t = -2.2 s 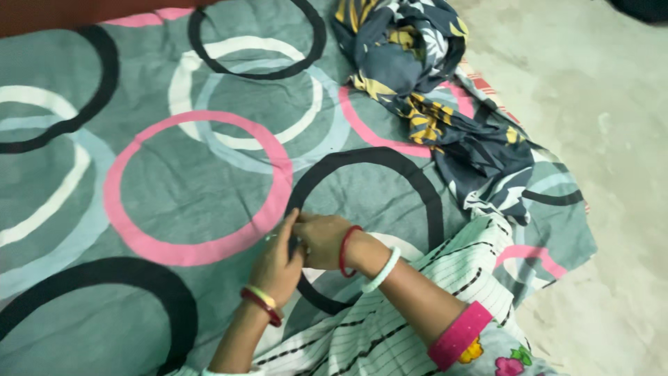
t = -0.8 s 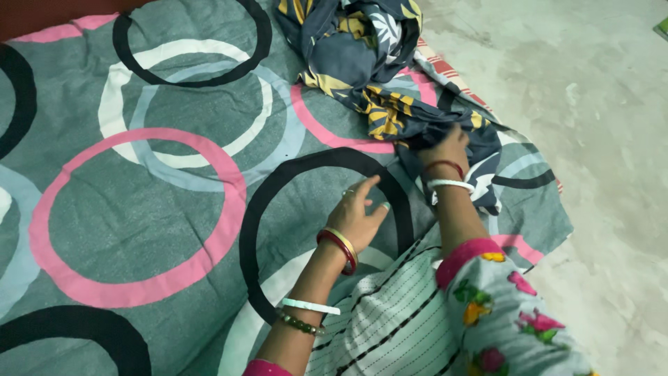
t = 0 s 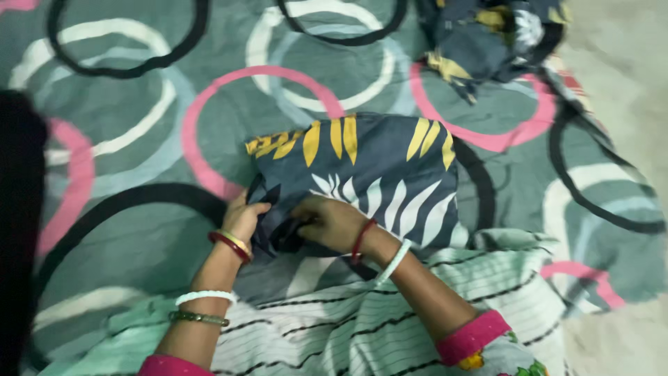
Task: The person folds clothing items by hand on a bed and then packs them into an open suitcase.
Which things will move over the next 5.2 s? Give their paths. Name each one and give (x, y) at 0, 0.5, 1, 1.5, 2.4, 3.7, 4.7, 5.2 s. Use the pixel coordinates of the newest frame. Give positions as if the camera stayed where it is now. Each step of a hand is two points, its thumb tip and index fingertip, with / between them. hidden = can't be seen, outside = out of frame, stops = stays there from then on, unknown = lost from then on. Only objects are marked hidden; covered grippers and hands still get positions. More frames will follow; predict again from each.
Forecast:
navy leaf-print pillowcase: (360, 183) (331, 191) (325, 210) (319, 216) (309, 216) (307, 212) (325, 228) (343, 229)
left hand: (266, 207)/(265, 187) (265, 225)/(235, 201) (272, 222)/(235, 201) (265, 237)/(264, 217) (277, 192)/(235, 168) (240, 184)/(248, 174) (291, 216)/(265, 190) (309, 241)/(298, 219)
right hand: (303, 235)/(296, 215) (310, 229)/(310, 204) (343, 206)/(349, 178) (334, 185)/(325, 156) (316, 170)/(317, 164) (348, 250)/(346, 220) (336, 230)/(339, 205) (392, 175)/(422, 156)

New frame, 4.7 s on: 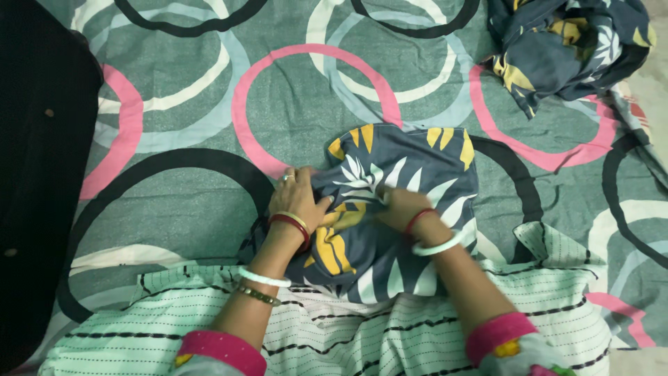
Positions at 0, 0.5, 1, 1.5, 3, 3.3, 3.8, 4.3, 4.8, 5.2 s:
navy leaf-print pillowcase: (371, 214) (380, 217) (373, 208) (355, 165) (349, 184) (343, 185) (350, 183) (360, 187) stops
left hand: (332, 197)/(309, 166) (341, 224)/(331, 201) (319, 142)/(314, 131) (295, 168)/(280, 130) (339, 204)/(328, 207) (298, 179)/(275, 158) (299, 178)/(269, 163) (292, 151)/(278, 152) (300, 141)/(298, 136) (280, 133)/(283, 131)
right hand: (373, 218)/(377, 193) (435, 171)/(469, 156) (441, 143)/(443, 137) (418, 149)/(452, 119) (400, 160)/(407, 150) (392, 170)/(410, 146) (368, 199)/(374, 178) (410, 227)/(409, 223) (444, 156)/(443, 155) (464, 141)/(463, 137)

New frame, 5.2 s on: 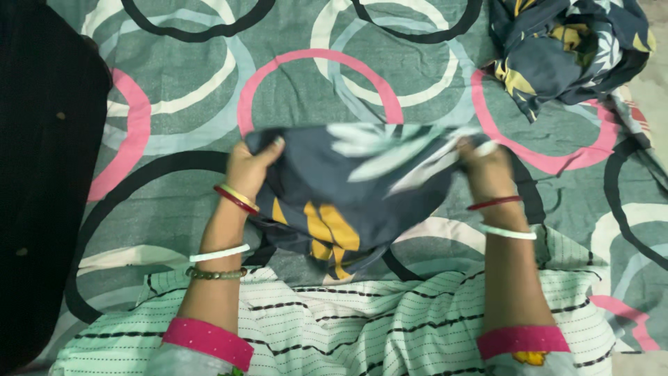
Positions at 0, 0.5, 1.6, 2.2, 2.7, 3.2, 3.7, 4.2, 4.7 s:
navy leaf-print pillowcase: (360, 188) (382, 161) (393, 163) (382, 184) (378, 179) (383, 165) stops
left hand: (278, 137)/(281, 136) (256, 133)/(251, 109) (253, 119)/(267, 120) (262, 123)/(269, 125) (232, 115)/(237, 116) (244, 117)/(245, 108) (270, 126)/(263, 108) stops
right hand: (460, 144)/(459, 140) (541, 124)/(527, 116) (587, 122)/(567, 111) (524, 128)/(521, 127) (556, 119)/(555, 115) (524, 124)/(539, 95) (518, 126)/(527, 104) stops

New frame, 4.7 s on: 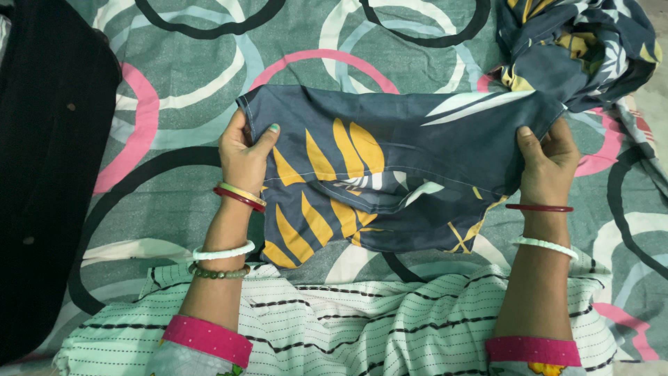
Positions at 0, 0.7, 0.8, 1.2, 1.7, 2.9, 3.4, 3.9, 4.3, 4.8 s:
navy leaf-print pillowcase: (386, 169) (387, 156) (387, 156) (387, 174) (382, 173) (355, 177) (358, 196) (362, 207) (351, 188) (373, 180)
left hand: (276, 127)/(269, 106) (233, 117)/(225, 90) (220, 113)/(214, 85) (224, 117)/(222, 102) (268, 113)/(268, 100) (349, 150)/(340, 133) (337, 150)/(343, 141) (344, 168)/(351, 159) (300, 120)/(299, 105) (301, 119)/(297, 105)
right hand: (522, 129)/(533, 108) (581, 122)/(581, 113) (590, 126)/(586, 119) (607, 129)/(597, 119) (525, 119)/(526, 112) (335, 201)/(330, 173) (406, 165)/(396, 120) (410, 175)/(406, 157) (434, 150)/(452, 143) (469, 124)/(486, 110)

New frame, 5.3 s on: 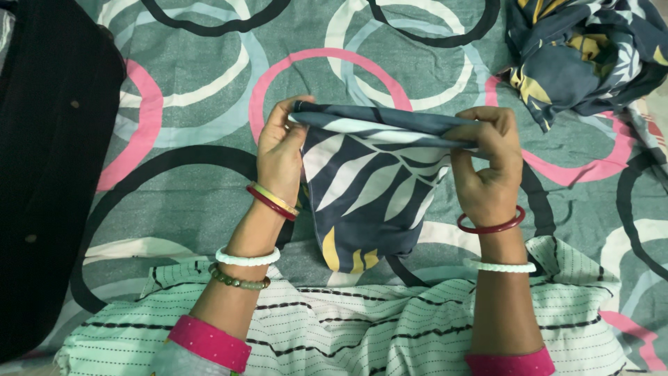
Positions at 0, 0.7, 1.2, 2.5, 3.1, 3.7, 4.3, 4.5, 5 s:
navy leaf-print pillowcase: (371, 183) (377, 190) (369, 196) (369, 183) (367, 192) (370, 200) (351, 220) (339, 200) (341, 198)
left hand: (306, 124)/(308, 100) (331, 137)/(329, 121) (328, 138)/(324, 135) (296, 121)/(299, 109) (299, 122)/(299, 108) (326, 144)/(306, 99) (355, 147)/(348, 141) (318, 125)/(309, 120) (321, 126)/(312, 121)
right hand: (460, 150)/(452, 139) (449, 147)/(475, 151) (438, 167)/(463, 153) (421, 171)/(432, 160) (427, 156)/(429, 148) (421, 157)/(423, 149) (375, 204)/(372, 188) (384, 203)/(383, 183) (419, 165)/(413, 178)

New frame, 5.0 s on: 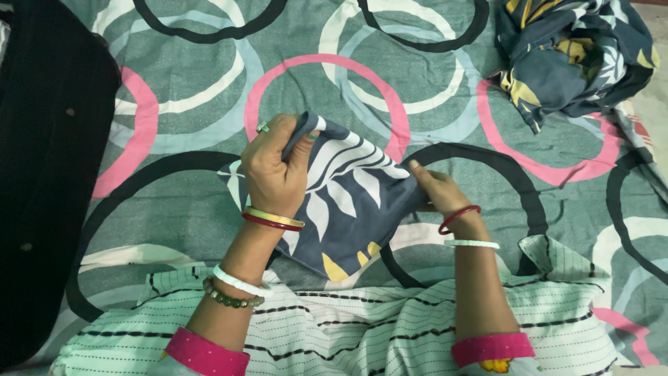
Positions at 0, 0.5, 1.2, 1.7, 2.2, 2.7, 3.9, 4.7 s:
navy leaf-print pillowcase: (339, 198) (341, 195) (358, 213) (386, 168) (366, 173) (376, 189) (368, 170) (371, 170)
left hand: (317, 127)/(308, 122) (313, 126)/(305, 120) (362, 208)/(344, 176) (313, 144)/(318, 140) (317, 142)/(330, 140) (326, 159)/(334, 158) (319, 155)/(290, 98) (320, 166)/(317, 117)
right hand: (416, 164)/(411, 178) (414, 170)/(418, 176) (394, 183)/(394, 173) (465, 147)/(466, 143) (424, 188)/(415, 168) (436, 154)/(430, 145) (421, 167)/(440, 115) (416, 168)/(431, 123)

